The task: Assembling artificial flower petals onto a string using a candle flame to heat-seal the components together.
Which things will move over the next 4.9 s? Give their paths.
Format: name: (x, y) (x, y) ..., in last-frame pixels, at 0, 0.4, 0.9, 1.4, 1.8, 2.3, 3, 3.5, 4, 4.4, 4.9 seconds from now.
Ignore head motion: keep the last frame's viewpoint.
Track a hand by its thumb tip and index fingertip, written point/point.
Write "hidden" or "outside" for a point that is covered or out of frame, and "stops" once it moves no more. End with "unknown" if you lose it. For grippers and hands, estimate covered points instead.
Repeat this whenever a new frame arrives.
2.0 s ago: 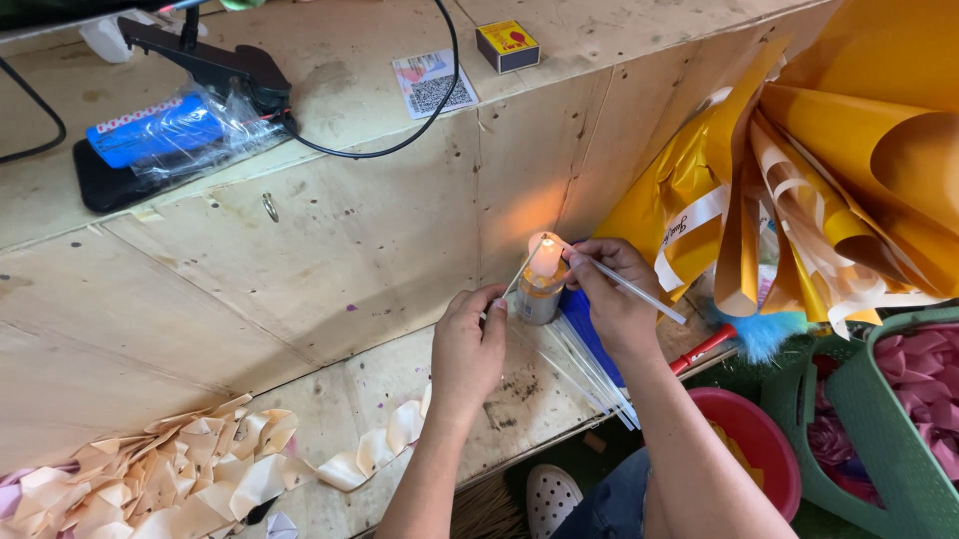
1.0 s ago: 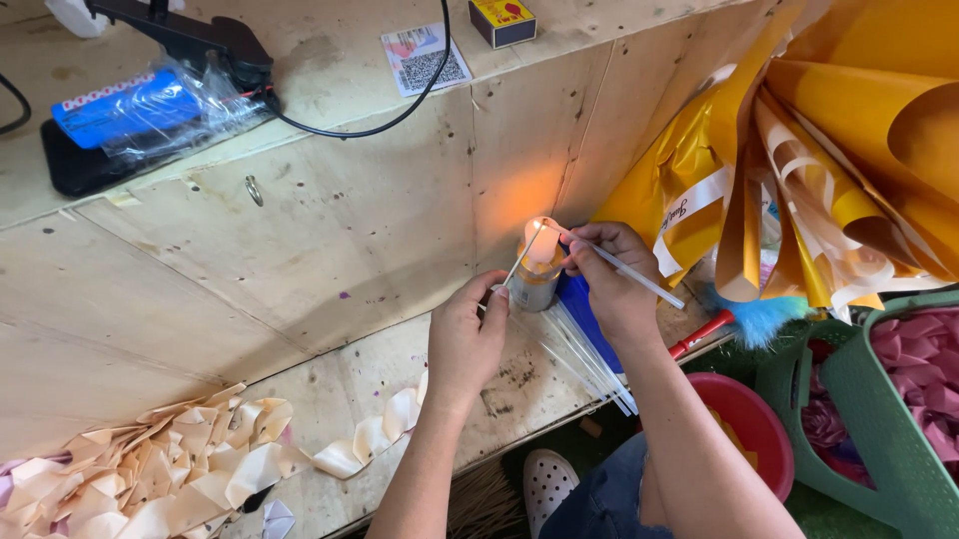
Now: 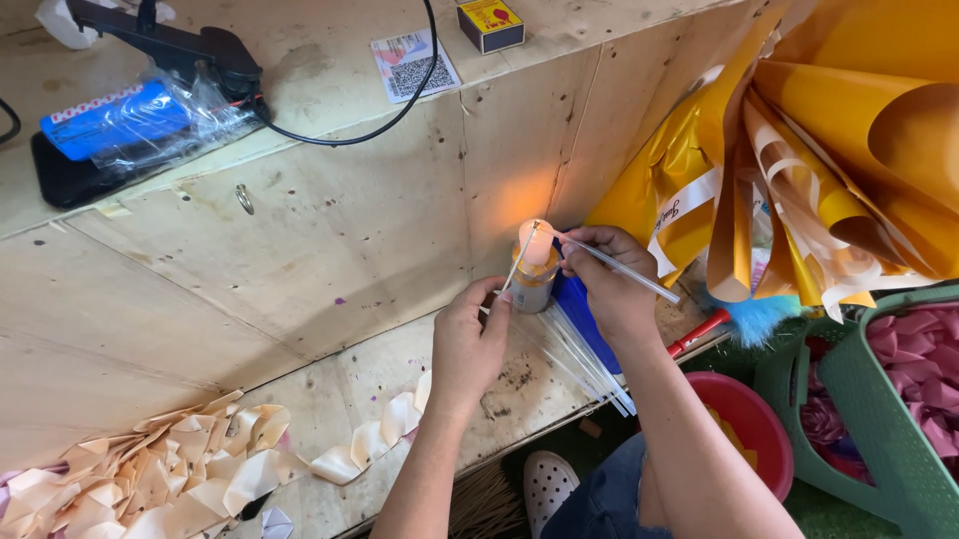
thin wooden skewer: (511, 274) (510, 272) (511, 271) (512, 271) (513, 268) (501, 268) (507, 270) (510, 270) (503, 266) (492, 258) (476, 257)
translucent glue stick: (616, 265) (618, 265) (612, 262) (613, 264) (618, 267) (617, 260) (624, 249) (624, 251) (610, 264) (609, 268) (547, 358)
left hand: (503, 294)/(506, 281) (498, 292)/(503, 281) (496, 290)/(505, 275) (495, 292)/(507, 276) (504, 295)/(509, 277) (485, 291)/(499, 273) (490, 292)/(503, 276) (493, 292)/(504, 276) (481, 288)/(496, 272) (468, 284)/(484, 268) (449, 283)/(466, 264)
right hand: (568, 245)/(574, 235) (569, 246)/(577, 237) (569, 246)/(575, 236) (566, 245)/(572, 234) (568, 246)/(573, 235) (572, 241)/(576, 234) (583, 231)/(579, 227) (583, 233)/(580, 229) (591, 242)/(569, 239) (582, 252)/(584, 248) (576, 360)/(518, 337)

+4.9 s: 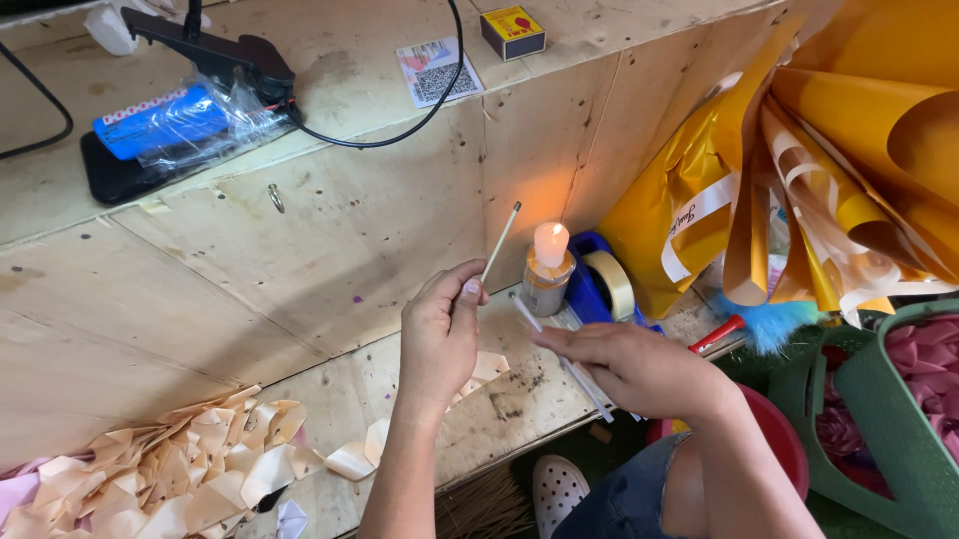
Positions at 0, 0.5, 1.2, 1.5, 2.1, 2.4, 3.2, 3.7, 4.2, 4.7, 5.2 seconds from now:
thin wooden skewer: (493, 258) (499, 260) (478, 262) (490, 258) (484, 275) (489, 311) (528, 407) stops
translucent glue stick: (563, 358) (591, 412) (554, 419) (576, 439) (592, 428) (565, 411) stops
left hand: (466, 283)/(484, 264) (474, 287)/(492, 269) (449, 291)/(468, 269) (459, 290)/(478, 269) (459, 303)/(474, 278) (483, 336)/(500, 316) (476, 374)/(483, 354) (471, 376)/(482, 380) stops
right hand: (591, 361)/(533, 337) (571, 397)/(562, 394) (552, 409)/(547, 416) (568, 422)/(557, 431) (560, 401)/(555, 404) (529, 360)/(514, 334) (523, 428)/(522, 405) (530, 436)/(531, 414) stops

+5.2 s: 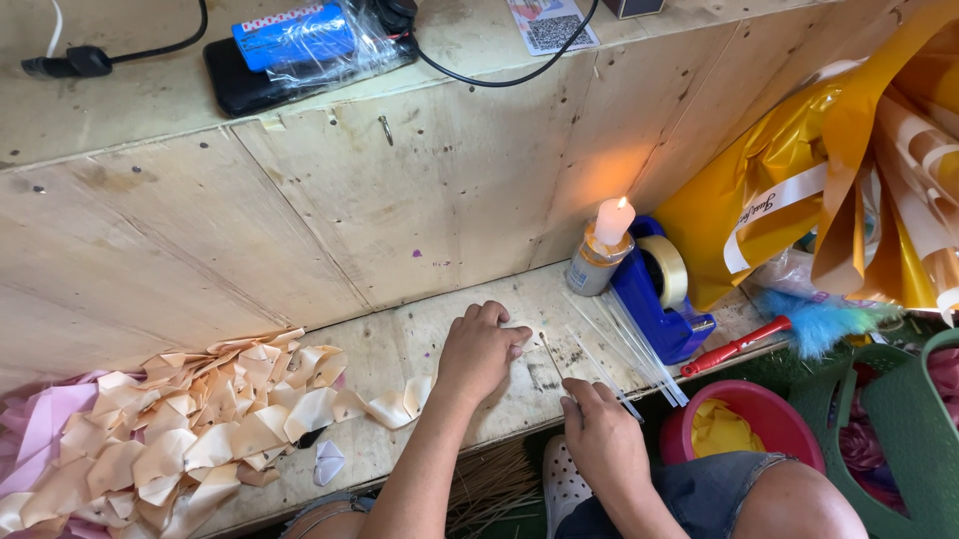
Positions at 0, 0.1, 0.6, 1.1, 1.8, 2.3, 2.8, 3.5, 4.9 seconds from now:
thin wooden skewer: (560, 376) (560, 376) (561, 378) (561, 378) (560, 379) (574, 403) stops
left hand: (514, 344)/(522, 348) (514, 344)/(523, 347) (513, 344)/(523, 348) (511, 342)/(520, 353) (511, 344)/(524, 346) (510, 346)/(528, 339) (499, 342)/(514, 337) (497, 343)/(509, 334) (535, 324)/(542, 317)
right hand: (566, 401)/(564, 384) (566, 401)/(564, 383) (568, 403)/(565, 385) (568, 403)/(565, 387) (574, 410)/(563, 389) (578, 432)/(591, 409) (591, 435)/(579, 431) (586, 436)/(580, 421) (587, 431)/(580, 418)

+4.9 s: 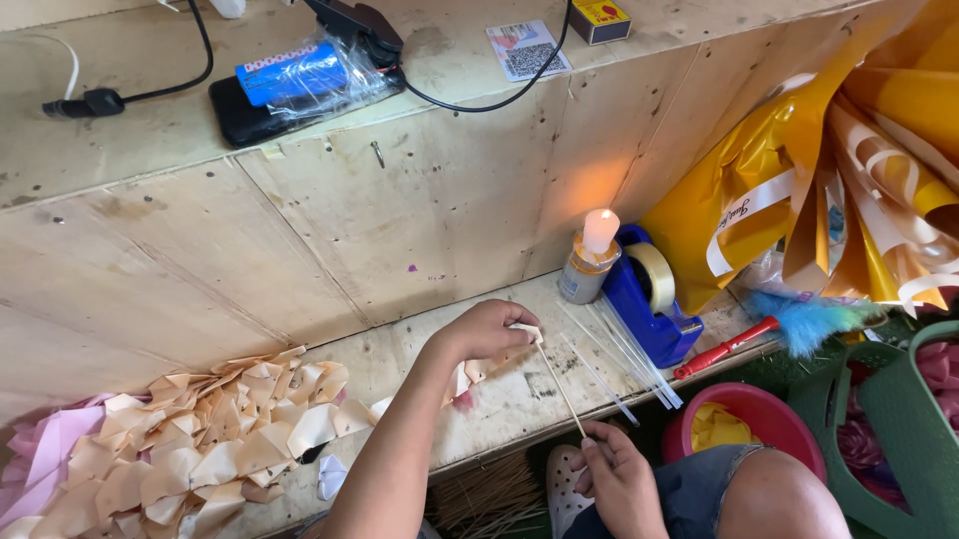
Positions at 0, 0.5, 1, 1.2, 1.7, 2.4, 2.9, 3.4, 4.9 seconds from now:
thin wooden skewer: (574, 415) (561, 416) (542, 378) (541, 379) (569, 439) (532, 355) (536, 358) (534, 355) (570, 466)
left hand: (532, 336)/(539, 330) (535, 347)/(542, 347) (538, 338)/(543, 347) (538, 348)/(539, 349) (537, 352)/(547, 337) (535, 348)/(548, 337) (544, 319)/(547, 332) (530, 351)/(544, 329) (511, 350)/(515, 351)
right hand: (588, 441)/(581, 428) (544, 416)/(553, 384) (540, 382)/(534, 352) (540, 384)/(532, 357) (541, 364)/(536, 372) (538, 357)/(535, 364) (536, 367)/(536, 372) (536, 366)/(535, 371) (537, 378)/(539, 366)

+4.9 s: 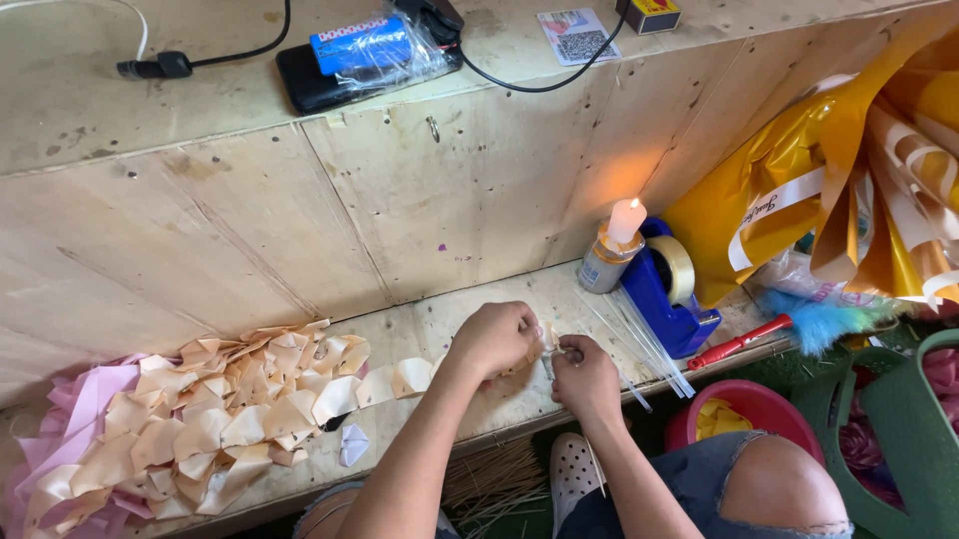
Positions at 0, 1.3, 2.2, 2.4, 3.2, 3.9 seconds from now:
thin wooden skewer: (586, 443) (576, 418) (588, 425) (564, 343) (601, 410) (601, 410)
translucent glue stick: (628, 383) (628, 383) (628, 383) (628, 383) (605, 340) (623, 316)
left hand: (532, 331)/(535, 333) (582, 428)/(598, 444) (555, 348)/(557, 344) (555, 351)/(557, 345) (564, 354)/(562, 347) (570, 357)/(559, 347)
right hand: (555, 360)/(556, 349) (557, 354)/(556, 341) (564, 359)/(564, 342) (570, 357)/(568, 347) (608, 355)/(606, 344) (616, 333)/(614, 318)

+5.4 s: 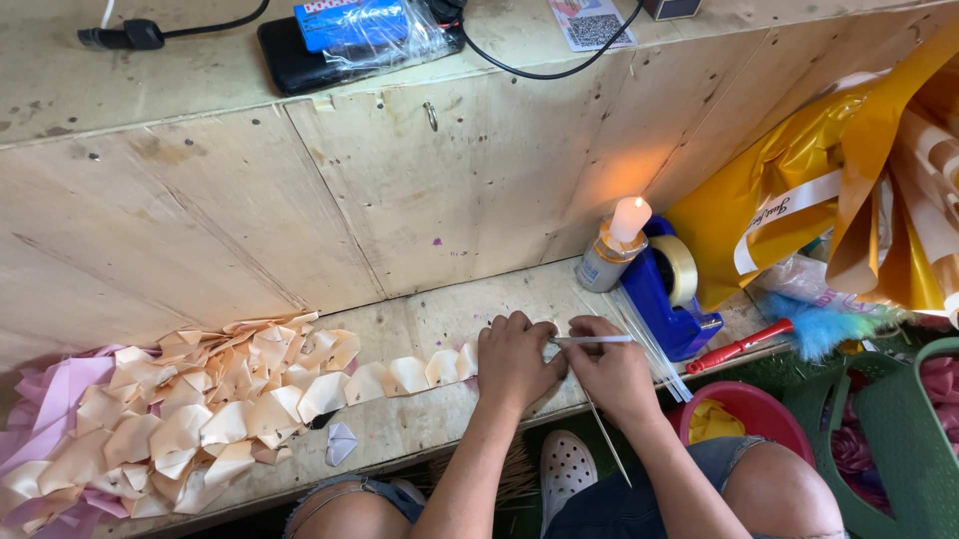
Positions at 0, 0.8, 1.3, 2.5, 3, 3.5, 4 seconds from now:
translucent glue stick: (593, 340) (608, 341) (624, 361) (614, 356) (593, 357) (598, 357) (601, 355)
right hand: (570, 343)/(573, 331) (575, 337)/(575, 341) (593, 355)/(582, 348) (603, 359)/(599, 345) (591, 366)/(587, 347) (592, 365)/(588, 349) (596, 357)/(589, 349)

